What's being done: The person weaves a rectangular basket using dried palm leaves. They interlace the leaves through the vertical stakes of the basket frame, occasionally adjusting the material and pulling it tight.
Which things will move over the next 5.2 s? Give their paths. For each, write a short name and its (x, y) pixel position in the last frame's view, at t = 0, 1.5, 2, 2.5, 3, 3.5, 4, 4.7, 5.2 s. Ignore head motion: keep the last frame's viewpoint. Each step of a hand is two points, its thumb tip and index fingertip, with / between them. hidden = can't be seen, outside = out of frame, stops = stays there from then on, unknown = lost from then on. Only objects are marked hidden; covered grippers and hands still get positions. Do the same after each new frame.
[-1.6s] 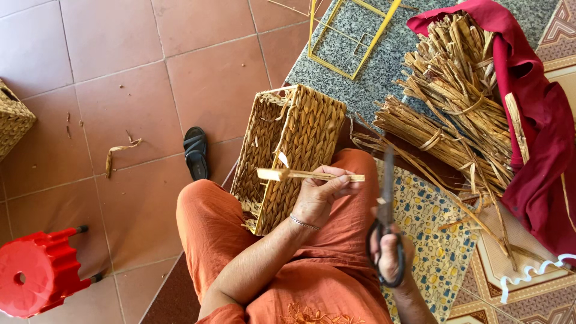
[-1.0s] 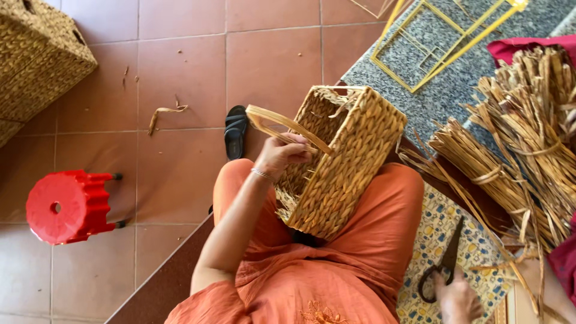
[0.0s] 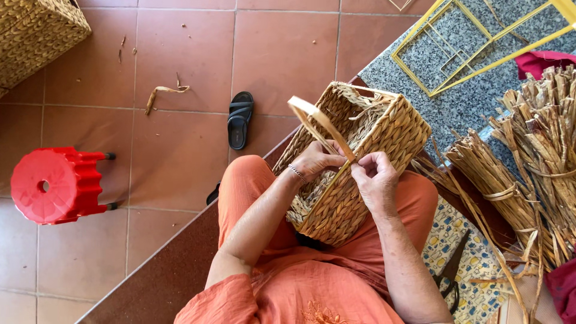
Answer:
long dried palm leaf strip: (304, 107) (384, 204) (393, 219) (396, 218) (363, 199) (340, 224) (279, 142) (267, 133) (288, 134)
left hand: (345, 160)/(343, 154) (339, 159)/(343, 151) (348, 154)/(346, 151) (350, 157)/(344, 156) (349, 155)/(342, 151) (336, 165)/(332, 147) (255, 131)/(258, 125) (232, 117)/(229, 116) (314, 150)/(320, 155)
right hand: (353, 164)/(361, 164) (448, 260)/(448, 259) (441, 264)/(450, 253) (359, 187)/(364, 189) (357, 195)/(360, 204) (343, 185)/(341, 183) (342, 182)/(347, 162) (362, 184)/(344, 171) (359, 186)/(343, 171)

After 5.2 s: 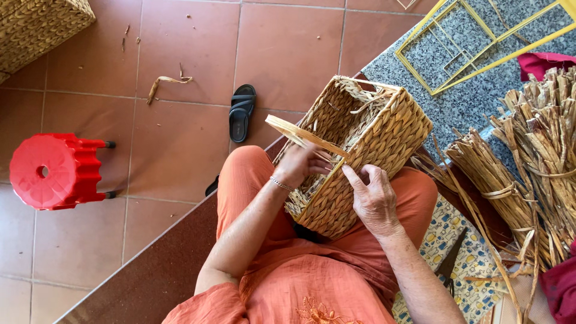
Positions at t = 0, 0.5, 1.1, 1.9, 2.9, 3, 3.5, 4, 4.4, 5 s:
rectangular woven basket: (354, 155) (353, 155) (353, 157) (352, 154) (356, 155) (356, 155) (358, 154) (365, 160) (365, 161) (362, 156)
long dried palm leaf strip: (290, 129) (290, 130) (291, 132) (377, 203) (368, 224) (360, 230) (304, 150) (275, 132) (277, 138) (299, 137)
left hand: (316, 146)/(322, 151) (333, 161)/(336, 153) (336, 160)/(341, 153) (336, 156)/(338, 156) (342, 172)/(341, 152) (340, 182)/(343, 158) (293, 139)/(298, 137) (267, 128)/(239, 102) (254, 129)/(254, 125) (307, 138)/(319, 146)
right hand: (359, 183)/(345, 167) (357, 183)/(345, 168) (352, 182)/(352, 169) (430, 258)/(429, 260) (359, 202)/(359, 213) (352, 210)/(352, 218) (364, 196)/(366, 198) (362, 193)/(362, 194) (368, 189)/(367, 189) (387, 191)/(384, 188)

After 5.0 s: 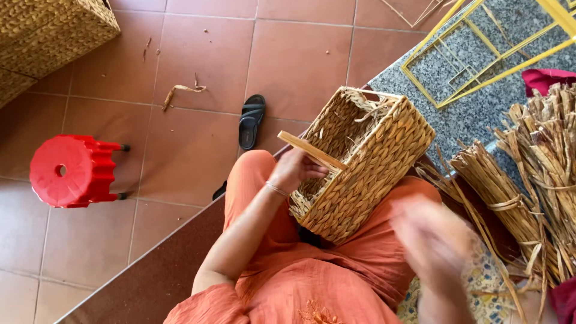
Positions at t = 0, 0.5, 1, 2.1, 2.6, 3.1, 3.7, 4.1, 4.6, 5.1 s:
rectangular woven basket: (360, 164) (349, 161) (349, 162) (349, 160) (351, 162) (351, 161) (353, 161) (351, 158) stops
long dried palm leaf strip: (299, 144) (295, 140) (301, 134) (347, 190) (367, 235) (345, 210) (333, 232) (265, 139) (276, 129) (295, 146)
left hand: (306, 145)/(317, 154) (325, 169)/(328, 164) (331, 171)/(334, 163) (327, 170)/(332, 157) (330, 173)/(338, 169) (333, 181)/(330, 163) (329, 170)/(328, 159) (278, 140)/(277, 133) (256, 125)/(257, 107) (300, 150)/(310, 156)
right hand: (380, 197)/(377, 194) (350, 188)/(336, 175) (349, 189)/(340, 180) (380, 234)/(381, 237) (409, 296)/(411, 293) (337, 203)/(347, 213) (329, 210)/(336, 217) (343, 194)/(337, 179) (349, 190)/(333, 177) (348, 193)/(332, 178)

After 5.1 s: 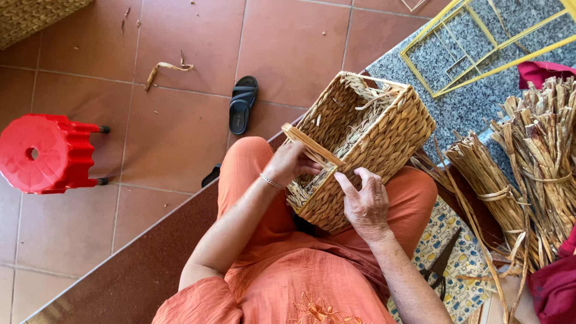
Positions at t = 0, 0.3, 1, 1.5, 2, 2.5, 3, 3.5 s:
long dried palm leaf strip: (299, 137) (302, 139) (309, 136) (308, 140) (313, 144) (372, 226) (364, 235) (360, 241)
left hand: (304, 141)/(314, 147) (324, 159)/(326, 155) (332, 169)/(336, 161) (334, 166)/(339, 158) (332, 165)/(338, 158) (333, 167)/(335, 159) (336, 181)/(334, 169) (341, 167)/(335, 156)
right hand: (353, 187)/(338, 172) (353, 188)/(339, 173) (355, 190)/(341, 175) (336, 182)/(348, 172) (349, 178)/(350, 184) (410, 282)/(413, 286) (346, 197)/(345, 202) (345, 204)/(350, 213)

